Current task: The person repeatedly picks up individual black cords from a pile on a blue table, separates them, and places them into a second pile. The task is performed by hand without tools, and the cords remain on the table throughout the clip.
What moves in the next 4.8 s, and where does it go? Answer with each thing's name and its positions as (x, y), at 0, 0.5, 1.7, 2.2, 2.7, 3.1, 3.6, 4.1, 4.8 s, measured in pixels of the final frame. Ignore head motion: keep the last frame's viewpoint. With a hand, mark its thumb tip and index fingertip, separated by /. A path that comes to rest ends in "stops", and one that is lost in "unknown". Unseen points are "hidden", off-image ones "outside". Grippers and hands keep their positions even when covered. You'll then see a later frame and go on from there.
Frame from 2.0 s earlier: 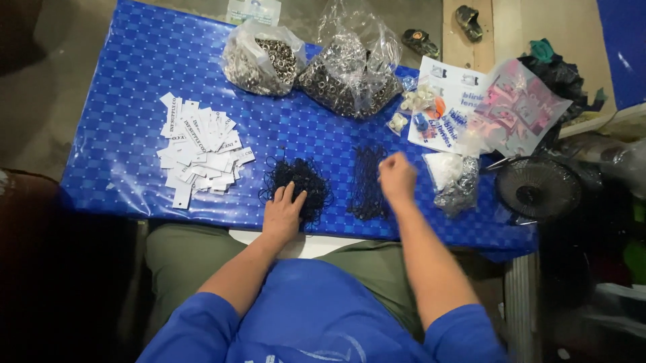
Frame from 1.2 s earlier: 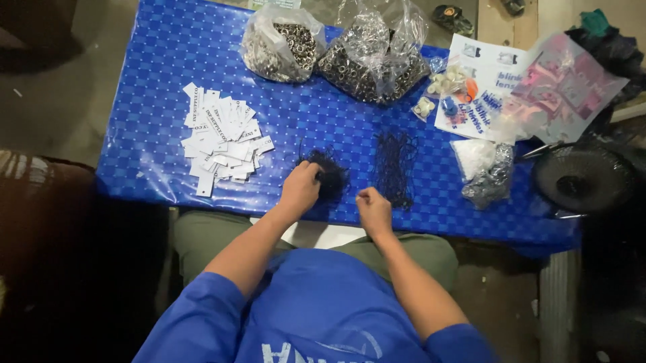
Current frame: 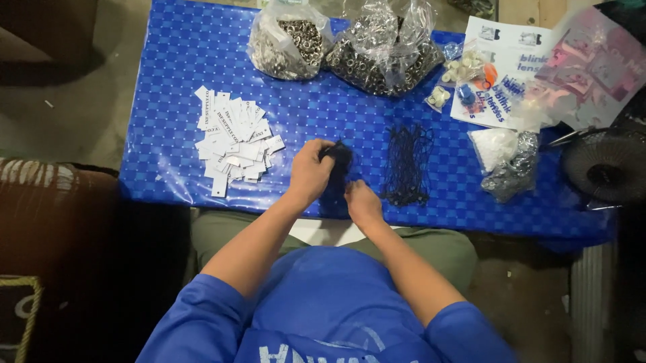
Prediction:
tangled bundle of black cords: (337, 164) (325, 165) stops
single black cord: hidden (360, 179) (346, 181) (343, 187) (350, 190) (358, 192) (360, 193) (390, 186) (420, 168)
left hand: (330, 157)/(334, 146) (320, 181)/(317, 156) (343, 174)/(348, 174) (340, 184)/(342, 188) (334, 180)/(336, 175) (335, 183)/(327, 162) (347, 190)/(348, 186) (341, 195)/(342, 193) (337, 195)/(336, 186)
right hand: (346, 193)/(350, 192) (363, 177)/(359, 175) (356, 181)/(356, 177) (341, 193)/(344, 192) (363, 190)/(358, 193) (361, 192)/(362, 187) (372, 186)/(371, 184) (416, 175)/(417, 173) (434, 156)/(436, 157)

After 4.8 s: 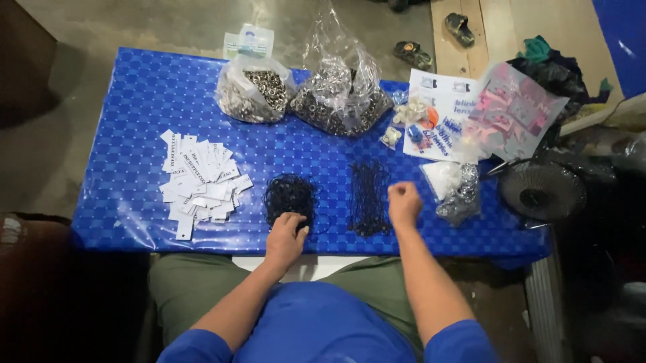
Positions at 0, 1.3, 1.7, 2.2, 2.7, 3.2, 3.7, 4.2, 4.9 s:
tangled bundle of black cords: (290, 200) (290, 200) (292, 201) (318, 208) (302, 205) (300, 199) (297, 203) stops
single black cord: hidden hidden hidden hidden hidden (321, 231) (319, 231) (322, 217) (340, 214)
left hand: (305, 230)/(304, 221) (286, 235)/(283, 207) (283, 216)/(288, 210) (311, 212)/(312, 204) (297, 204)/(295, 202) (296, 201)/(295, 196) (306, 222)/(298, 204) (324, 230)/(325, 210) (319, 226)/(322, 224)
right hand: (393, 189)/(395, 189) (312, 238)/(312, 221) (311, 246)/(312, 221) (312, 228)/(318, 223) (325, 227)/(327, 225) (326, 229)/(327, 225) (323, 233)/(323, 229) (329, 218)/(323, 216) (358, 211)/(352, 208)

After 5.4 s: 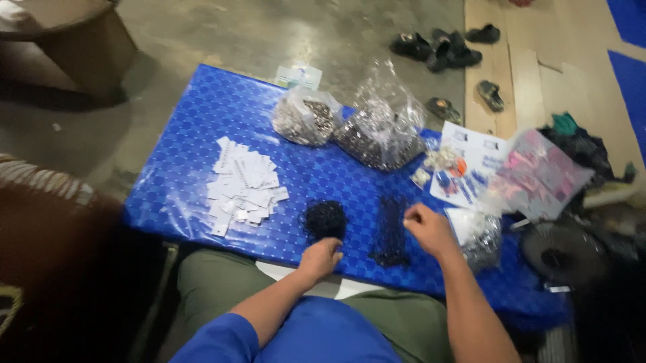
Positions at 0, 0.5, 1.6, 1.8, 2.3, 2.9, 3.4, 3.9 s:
single black cord: hidden hidden hidden hidden hidden (343, 247) (347, 236) (355, 238)
left hand: (338, 254)/(340, 244) (332, 246)/(332, 237) (312, 239)/(310, 223) (324, 236)/(310, 209) (318, 232)/(329, 220) (325, 228)/(320, 224) (342, 244)/(350, 220) (334, 240)/(335, 214)
right hand: (406, 222)/(407, 218) (409, 216)/(412, 214) (353, 264)/(353, 258) (344, 270)/(345, 253) (337, 267)/(342, 248) (346, 243)/(344, 244) (351, 240)/(348, 233) (361, 238)/(364, 239)

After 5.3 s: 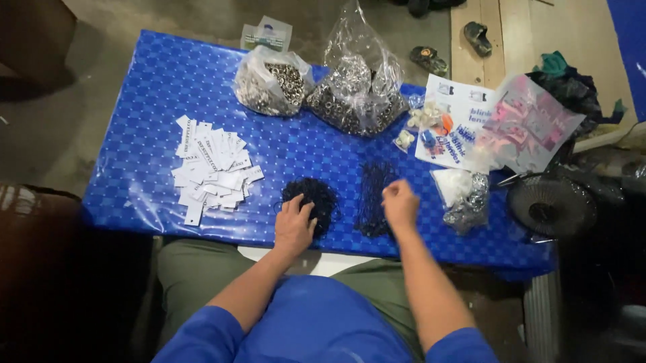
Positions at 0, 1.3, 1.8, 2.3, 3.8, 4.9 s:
tangled bundle of black cords: (309, 205) (309, 205) (320, 201) (318, 194) stops
single black cord: hidden hidden hidden (332, 229) (357, 211) (376, 198)
left hand: (313, 220)/(310, 205) (304, 225)/(310, 212) (314, 205)/(309, 202) (319, 199)/(306, 186) (331, 218)/(329, 219) (324, 231)/(324, 224)
right hand: (386, 192)/(388, 190) (328, 222)/(331, 223) (328, 227)/(330, 228) (335, 230)/(335, 228) (384, 203)/(379, 196) (386, 179)/(384, 183)

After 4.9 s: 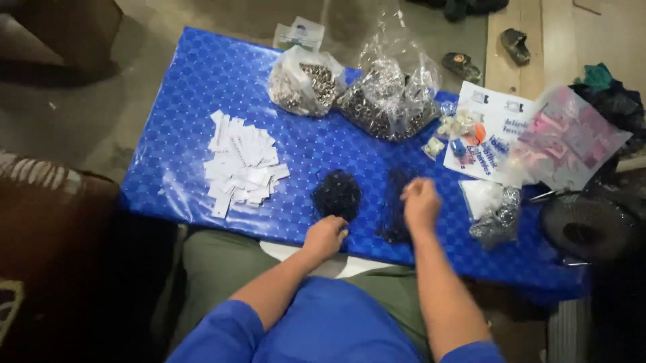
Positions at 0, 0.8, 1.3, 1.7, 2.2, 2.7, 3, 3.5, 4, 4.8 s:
tangled bundle of black cords: (336, 196) (336, 196) (342, 198) (355, 193) (366, 192) (357, 185) (339, 191) (329, 194) stops
left hand: (345, 233)/(345, 226) (341, 226)/(342, 193) (336, 200)/(338, 188) (349, 199)/(352, 183) (361, 196)/(365, 178) (350, 187)/(354, 170) (337, 192)/(336, 179) (360, 224)/(362, 219) (358, 219)/(359, 221) (344, 220)/(345, 226)
right hand: (412, 186)/(410, 190) (382, 233)/(384, 230) (351, 239)/(352, 235) (338, 232)/(337, 226) (342, 227)/(349, 218) (342, 194)/(345, 193) (347, 208)/(348, 211) (376, 209)/(372, 207) (369, 231)/(369, 224) (385, 230)/(377, 223)

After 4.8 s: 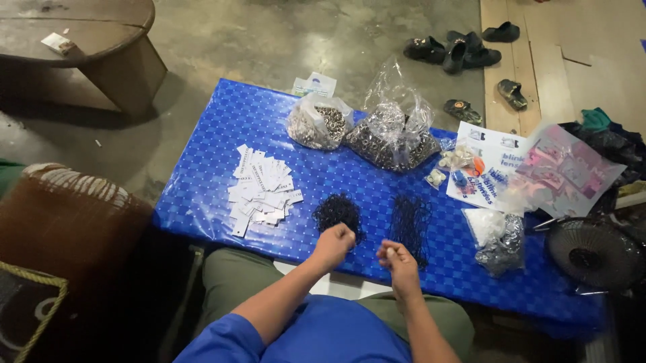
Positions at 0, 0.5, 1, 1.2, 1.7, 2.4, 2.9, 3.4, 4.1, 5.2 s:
single black cord: (369, 245) (368, 251) (372, 246) (358, 243) (354, 253) (398, 226) (416, 243) hidden hidden hidden
left hand: (351, 238)/(352, 244) (360, 252)/(359, 257) (345, 240)/(343, 247) (351, 239)/(354, 242) (354, 252)/(362, 256) (345, 248)/(345, 242) (346, 249)/(347, 229) (341, 242)/(343, 211) (333, 229)/(334, 218) (377, 246)/(381, 231)
right hand: (390, 249)/(383, 243) (377, 252)/(372, 256) (400, 249)/(396, 247) (371, 249)/(369, 242) (355, 256)/(357, 258) (404, 215)/(405, 216) (422, 238)/(424, 237) (424, 259)/(425, 259) (346, 257)/(349, 249) (382, 234)/(377, 231)

